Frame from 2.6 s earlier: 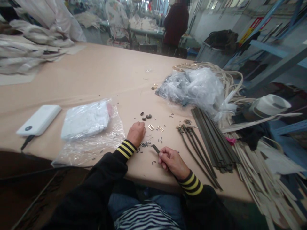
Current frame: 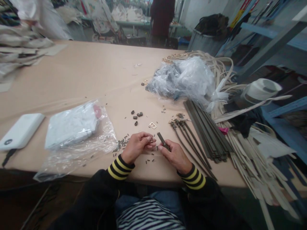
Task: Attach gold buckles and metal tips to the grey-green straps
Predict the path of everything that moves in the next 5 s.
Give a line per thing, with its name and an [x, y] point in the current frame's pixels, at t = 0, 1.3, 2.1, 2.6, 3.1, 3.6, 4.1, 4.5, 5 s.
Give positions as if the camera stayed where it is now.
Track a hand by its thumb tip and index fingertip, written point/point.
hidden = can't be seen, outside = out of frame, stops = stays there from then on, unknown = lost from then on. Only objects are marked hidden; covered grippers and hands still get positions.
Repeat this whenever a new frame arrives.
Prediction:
grey-green strap: [164, 142] [156, 161] [152, 168] [151, 174] [144, 171] [143, 170] [143, 170] [142, 169] [162, 187]
gold buckle: [153, 139] [146, 164] [146, 165] [146, 173] [149, 173] [147, 173] [149, 173] [149, 174] [151, 175]
left hand: [152, 137]/[153, 137] [145, 163]/[147, 160] [143, 166]/[144, 162] [144, 173]/[145, 167] [149, 173]/[149, 171] [148, 173]/[148, 174] [148, 171]/[147, 173] [148, 172]/[147, 173] [148, 173]/[150, 173]
right hand: [158, 147]/[158, 149] [150, 164]/[148, 164] [154, 170]/[155, 173] [154, 176]/[155, 178] [150, 174]/[147, 170] [151, 174]/[148, 173] [151, 174]/[148, 174] [149, 174]/[151, 170] [148, 177]/[153, 173]

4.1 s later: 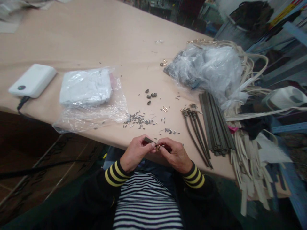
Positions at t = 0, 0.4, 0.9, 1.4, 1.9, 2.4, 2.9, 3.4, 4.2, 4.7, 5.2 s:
grey-green strap: [152, 142] [151, 142] [168, 159] [162, 146] [162, 150] [163, 150] [164, 150] [163, 155] [163, 152] [158, 137] [165, 126]
gold buckle: [157, 146] [157, 147] [158, 148] [159, 146] [156, 151] [155, 148] [156, 150] [153, 156] [149, 148] [149, 135] [141, 128]
left hand: [158, 144]/[155, 146] [157, 145]/[156, 146] [157, 146]/[158, 146] [156, 147]/[163, 146] [155, 153]/[155, 154] [155, 149]/[152, 149] [155, 150]/[154, 151] [155, 157]/[154, 153] [156, 152]/[150, 147] [154, 137]/[151, 140] [148, 127]/[144, 133]
right hand: [159, 147]/[156, 147] [157, 147]/[159, 145] [157, 149]/[160, 148] [159, 147]/[159, 150] [156, 151]/[157, 154] [156, 150]/[152, 150] [157, 152]/[158, 148] [154, 159]/[156, 159] [156, 153]/[159, 156] [156, 139]/[156, 141] [152, 104]/[147, 104]

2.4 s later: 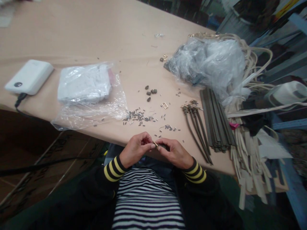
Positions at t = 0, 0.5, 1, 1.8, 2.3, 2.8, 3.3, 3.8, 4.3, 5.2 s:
grey-green strap: [163, 146] [164, 147] [163, 152] [163, 148] [158, 134] [165, 123] [156, 121] [151, 124] [154, 123] [179, 129]
gold buckle: [155, 144] [156, 147] [153, 152] [149, 145] [149, 132] [141, 125] [138, 125] [137, 126] [138, 125] [141, 129]
small grey-green keeper loop: [149, 99] [149, 99] [149, 99] [149, 99] [149, 99] [149, 99] [146, 97] [148, 104] [150, 114] [150, 130]
left hand: [155, 146]/[152, 146] [155, 146]/[154, 148] [155, 153]/[154, 149] [156, 148]/[150, 144] [154, 133]/[151, 137] [148, 124]/[144, 130] [146, 123]/[143, 129] [144, 124]/[141, 130] [144, 124]/[141, 128] [148, 130]/[144, 133]
right hand: [156, 147]/[152, 147] [157, 149]/[158, 145] [154, 156]/[156, 155] [156, 150]/[159, 153] [156, 136]/[156, 138] [152, 100]/[147, 101] [147, 98]/[147, 100] [147, 98]/[147, 102] [149, 113]/[151, 115] [151, 132]/[152, 128]

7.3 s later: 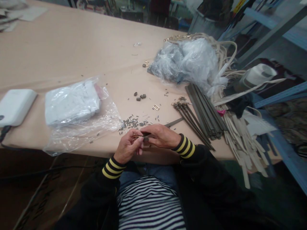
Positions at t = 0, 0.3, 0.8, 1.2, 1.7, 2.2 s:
grey-green strap: [167, 126] [174, 128] [158, 135] [156, 136] stops
right hand: [147, 138]/[141, 136] [149, 137]/[147, 136] [151, 140]/[150, 136] [148, 139]/[147, 136] [149, 140]/[147, 135] [152, 139]/[154, 145]

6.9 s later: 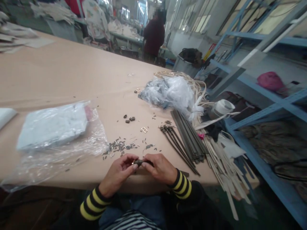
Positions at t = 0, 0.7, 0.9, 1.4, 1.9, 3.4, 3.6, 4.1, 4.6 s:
grey-green strap: [148, 163] [164, 142] [169, 134] [170, 140] hidden hidden hidden hidden hidden
gold buckle: [135, 162] [154, 138] [160, 132] hidden hidden hidden hidden hidden hidden
small grey-green keeper loop: [140, 163] [157, 139] hidden hidden hidden hidden hidden hidden hidden
grey-green strap: hidden hidden hidden [177, 124] [169, 128] [136, 163] [135, 163] [135, 159] [133, 168]
left hand: [139, 165]/[139, 159] [138, 156]/[138, 153] [137, 158]/[139, 156] [137, 159]/[140, 160] [134, 155]/[135, 153] [134, 170]/[138, 165] [134, 168]/[136, 170] [131, 175]/[128, 180] [130, 160]/[128, 166]
right hand: [143, 163]/[143, 167] [160, 141]/[159, 145] [166, 134]/[165, 137] [178, 130]/[178, 130] [172, 136]/[172, 136] [135, 169]/[136, 168] [135, 169]/[137, 168] [137, 164]/[138, 163] [132, 170]/[133, 170]

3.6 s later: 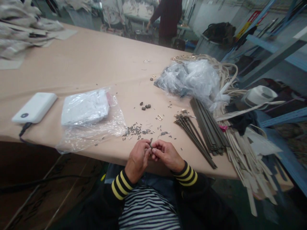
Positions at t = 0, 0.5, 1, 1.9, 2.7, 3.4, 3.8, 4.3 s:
grey-green strap: [151, 145] [150, 142] [149, 150] [151, 148] [153, 139] [162, 141] [164, 141] [157, 134]
small grey-green keeper loop: [143, 108] [143, 108] [143, 108] [143, 108] [143, 108] [143, 105] [146, 112] [152, 129]
left hand: [149, 149]/[151, 151] [148, 154]/[145, 158] [146, 141]/[144, 147] [144, 142]/[144, 142] [143, 111]/[145, 110] [144, 108]/[146, 108] [148, 114]/[147, 114] [153, 129]/[149, 132]
right hand: [151, 150]/[152, 150] [153, 146]/[154, 146] [148, 151]/[149, 151] [153, 151]/[150, 148] [152, 137]/[153, 140] [159, 133]/[158, 137] [159, 132]/[157, 136] [158, 136]/[156, 143]

